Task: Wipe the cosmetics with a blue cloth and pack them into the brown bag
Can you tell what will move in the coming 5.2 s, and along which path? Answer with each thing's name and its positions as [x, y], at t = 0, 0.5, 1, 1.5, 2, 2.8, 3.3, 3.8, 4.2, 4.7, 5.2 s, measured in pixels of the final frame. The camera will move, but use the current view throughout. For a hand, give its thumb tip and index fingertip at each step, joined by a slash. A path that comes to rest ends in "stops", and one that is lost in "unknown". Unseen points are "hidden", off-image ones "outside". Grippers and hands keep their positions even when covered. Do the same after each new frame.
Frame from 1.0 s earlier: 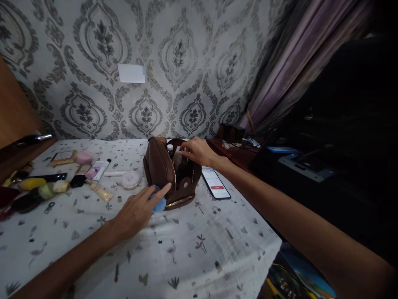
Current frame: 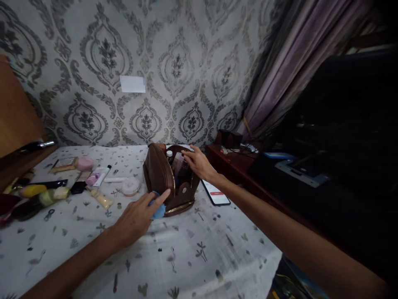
blue cloth: [159, 210] [159, 210] [157, 211] [154, 214] [153, 212] [85, 161] [96, 157] [100, 160] [100, 167] [61, 163] outside
pink egg-shaped case: [85, 164] [85, 164] [85, 164] [85, 164] [85, 164] hidden hidden [105, 168] [100, 177] stops
left hand: [144, 214]/[168, 190] [143, 212]/[168, 189] [144, 215]/[168, 199] [146, 216]/[162, 208] [144, 221]/[159, 209] [83, 167]/[87, 157] [95, 162]/[95, 157] [101, 161]/[101, 162] [101, 171]/[101, 169] [64, 167]/[67, 159] outside
right hand: [184, 156]/[179, 152] [182, 159]/[177, 151] [185, 185]/[193, 192] [185, 185]/[191, 191] [173, 177]/[178, 185] [113, 214]/[108, 218] [117, 217]/[111, 221] stops

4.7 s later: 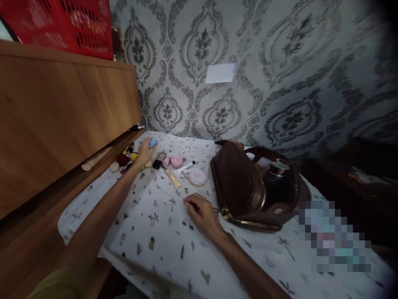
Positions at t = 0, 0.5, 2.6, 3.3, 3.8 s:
blue cloth: [152, 143] [122, 151] [175, 174] [178, 181] [182, 183]
pink egg-shaped case: [177, 161] [177, 161] [181, 185] [185, 193] [185, 196]
left hand: [153, 146]/[155, 141] [123, 153]/[123, 150] [181, 171]/[179, 176] [185, 178]/[188, 181] [188, 184]/[190, 182]
right hand: [188, 202]/[182, 204] [188, 203]/[182, 204] [175, 191]/[181, 179] [178, 199]/[185, 189] [180, 202]/[185, 186]

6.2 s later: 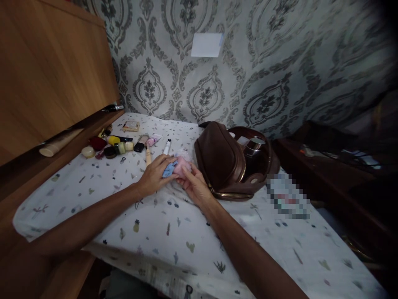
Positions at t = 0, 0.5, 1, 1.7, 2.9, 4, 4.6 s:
blue cloth: [170, 169] [172, 172] [171, 169] [165, 168] [162, 167] [159, 169] [213, 193]
pink egg-shaped case: [182, 168] [184, 168] [179, 166] [176, 168] [175, 173] [164, 183] [248, 166]
left hand: [179, 175]/[179, 159] [179, 176]/[183, 164] [178, 173]/[178, 151] [178, 170]/[177, 160] [170, 158]/[166, 169] [174, 159]/[169, 165] [227, 163]/[229, 186]
right hand: [182, 167]/[183, 163] [184, 165]/[182, 164] [180, 169]/[184, 165] [182, 164]/[175, 168] [174, 171]/[173, 166] [160, 200]/[160, 171] [241, 178]/[246, 151]

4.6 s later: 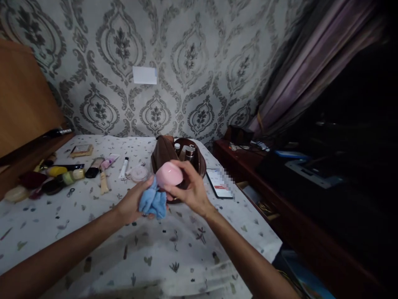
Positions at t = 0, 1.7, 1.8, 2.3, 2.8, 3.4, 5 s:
blue cloth: [152, 202] [179, 211] [179, 209] [178, 211] stops
pink egg-shaped case: [169, 175] hidden [187, 180] stops
left hand: [159, 175]/[166, 192] [182, 210]/[187, 190] [181, 209]/[187, 190] [179, 210]/[187, 190] [179, 213]/[188, 190] [179, 213]/[188, 189] [181, 220]/[187, 189]
right hand: [164, 186]/[170, 163] [187, 181]/[185, 179] [189, 171]/[188, 172] [187, 182]/[183, 178] [186, 183]/[185, 179] [202, 178]/[202, 181] unknown

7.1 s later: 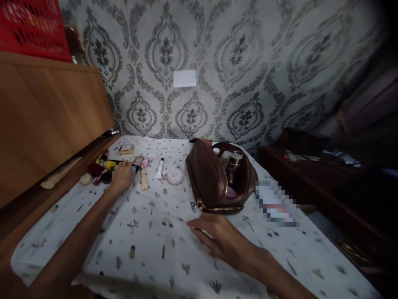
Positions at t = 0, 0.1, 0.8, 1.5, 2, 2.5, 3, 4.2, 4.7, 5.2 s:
blue cloth: [134, 169] [136, 169] [143, 175] [169, 206] [160, 191] [155, 196] [157, 200] [162, 201] [167, 206] [162, 199]
foundation bottle with black cap: [137, 163] [137, 163] [152, 175] [177, 195] [171, 199] [170, 193] [165, 203] [169, 206] [177, 197] [174, 195]
left hand: [136, 169]/[134, 165] [138, 170]/[133, 166] [145, 174]/[141, 169] [178, 207]/[179, 199] [167, 187]/[168, 183] [165, 186]/[161, 193] [165, 182]/[168, 185] [166, 198]/[171, 179] [176, 214]/[175, 182] [173, 198]/[175, 183]
right hand: [194, 227]/[187, 228] [174, 227]/[168, 229] [166, 202]/[162, 200] [176, 191]/[175, 193] [164, 204]/[165, 197] [177, 192]/[179, 192] [160, 207]/[162, 195] [167, 205]/[167, 195] [178, 193]/[177, 190] [176, 195]/[175, 190]

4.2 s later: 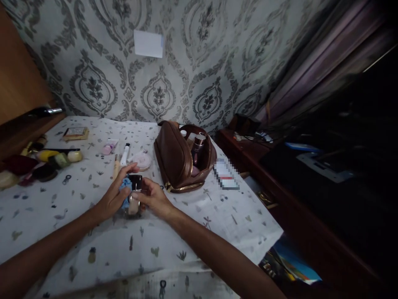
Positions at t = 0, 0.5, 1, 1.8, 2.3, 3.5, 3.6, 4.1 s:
blue cloth: [126, 190] [133, 195] [127, 188] [118, 189] [124, 185] [127, 180] [127, 178] [127, 199]
foundation bottle with black cap: [135, 194] [144, 183] [140, 181] [128, 204] [135, 196] [132, 188] [133, 188] [135, 184]
left hand: [130, 186]/[137, 165] [144, 200]/[141, 167] [139, 185]/[141, 169] [131, 180]/[134, 184] [120, 174]/[129, 167] [128, 180]/[135, 174] [129, 183]/[138, 176] [127, 209]/[138, 197]
right hand: [131, 194]/[132, 183] [143, 179]/[144, 175] [142, 182]/[141, 176] [129, 201]/[129, 189] [127, 198]/[131, 185] [130, 190]/[129, 181] [132, 189]/[131, 181] [139, 183]/[136, 181]

